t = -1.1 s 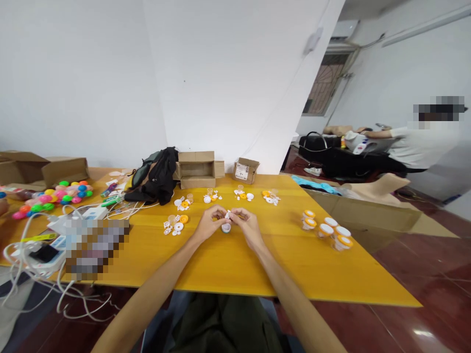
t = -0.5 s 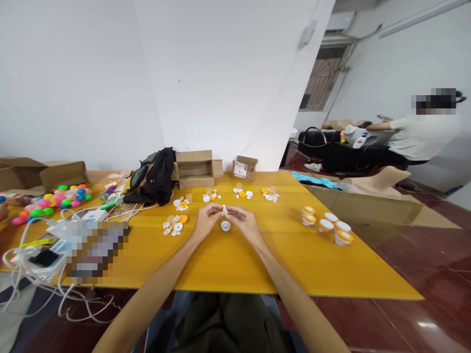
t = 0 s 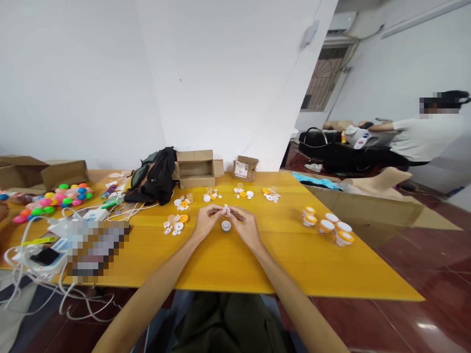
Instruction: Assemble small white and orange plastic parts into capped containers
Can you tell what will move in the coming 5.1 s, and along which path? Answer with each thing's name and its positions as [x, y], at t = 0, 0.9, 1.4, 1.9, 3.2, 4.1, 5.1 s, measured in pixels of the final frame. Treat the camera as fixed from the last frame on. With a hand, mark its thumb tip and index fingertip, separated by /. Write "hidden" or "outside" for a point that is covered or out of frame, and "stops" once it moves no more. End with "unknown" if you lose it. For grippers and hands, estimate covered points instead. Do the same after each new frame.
right hand: [227, 214]/[222, 210] [226, 214]/[225, 213] [226, 214]/[226, 214] [226, 215]/[227, 215] [225, 213]/[226, 213] [225, 213]/[226, 215] [233, 207]/[234, 210]

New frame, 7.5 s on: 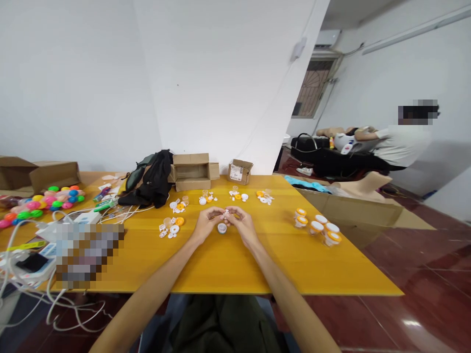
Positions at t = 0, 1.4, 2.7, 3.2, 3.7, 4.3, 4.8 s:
left hand: [227, 216]/[225, 214] [216, 219]/[220, 217] [224, 216]/[226, 219] stops

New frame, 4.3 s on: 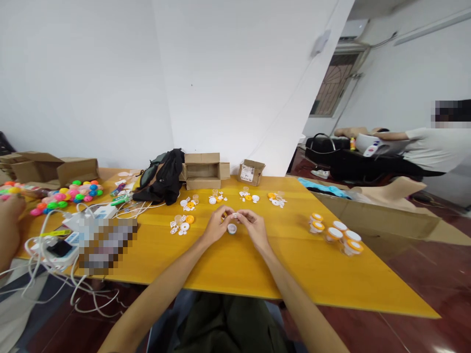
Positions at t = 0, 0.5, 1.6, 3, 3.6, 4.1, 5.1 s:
left hand: [234, 215]/[236, 216] [233, 215]/[235, 214] [225, 219]/[226, 216] [230, 213]/[231, 212] stops

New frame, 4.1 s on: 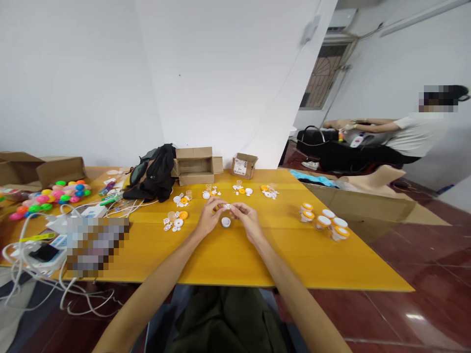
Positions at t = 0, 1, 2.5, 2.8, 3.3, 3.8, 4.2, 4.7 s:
small white plastic gear assembly: [227, 207] [227, 208] [225, 207] [224, 206] [226, 208] [237, 206] [231, 209] [226, 216]
left hand: [226, 207]/[228, 207] [229, 211]/[226, 208] [228, 209]/[226, 208] [227, 207]/[226, 207] [229, 211]/[228, 210] [230, 224]/[228, 211] [227, 227]/[227, 221] [227, 225]/[225, 222]
right hand: [230, 208]/[230, 208] [227, 210]/[229, 208] [228, 209]/[227, 209] [227, 209]/[225, 210] [226, 209]/[225, 209] [238, 202]/[234, 201] [231, 206]/[230, 210] [226, 213]/[220, 216]

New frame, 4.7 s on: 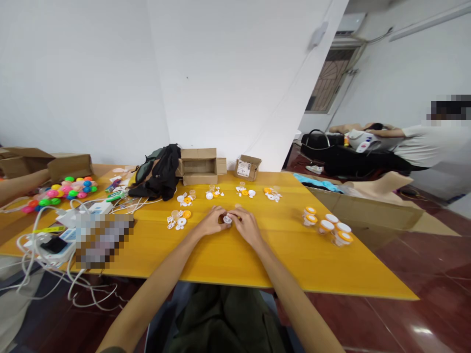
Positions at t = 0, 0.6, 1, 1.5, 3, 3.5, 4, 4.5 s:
small white plastic gear assembly: [228, 217] [227, 218] [227, 219] [227, 218] [226, 208] stops
round white plastic base: [227, 220] [227, 220] [227, 221] [227, 220] [227, 210] stops
left hand: [229, 225]/[227, 223] [229, 225]/[226, 224] [229, 225]/[226, 224] [230, 224]/[226, 224] [232, 215]/[230, 208] [233, 216]/[231, 206] stops
right hand: [229, 213]/[223, 216] [228, 216]/[221, 215] [228, 216]/[220, 216] [227, 215]/[223, 218] [229, 209]/[228, 212] [232, 206]/[228, 212] stops

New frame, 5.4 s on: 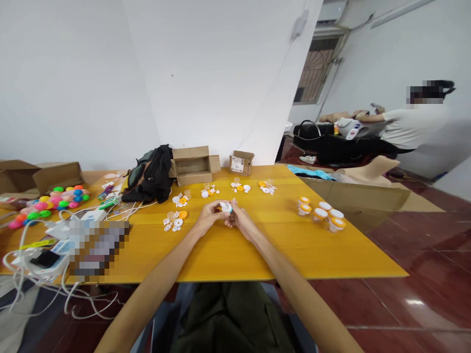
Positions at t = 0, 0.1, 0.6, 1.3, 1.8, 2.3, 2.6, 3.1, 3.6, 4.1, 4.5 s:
left hand: [232, 215]/[231, 203] [231, 213]/[230, 203] [230, 213]/[228, 203] [230, 212]/[228, 203] [226, 209]/[222, 200] [226, 214]/[223, 204] [226, 215]/[224, 206] [226, 215]/[227, 209] [227, 215]/[228, 209] [228, 216]/[228, 207] [231, 217]/[230, 211]
right hand: [228, 198]/[224, 216] [228, 198]/[224, 215] [228, 203]/[224, 211] [227, 203]/[223, 210] [237, 198]/[235, 202] [233, 208]/[230, 204] [228, 206]/[229, 202] [226, 212]/[222, 206] [226, 213]/[224, 208] [226, 211]/[227, 207] [227, 213]/[228, 209]

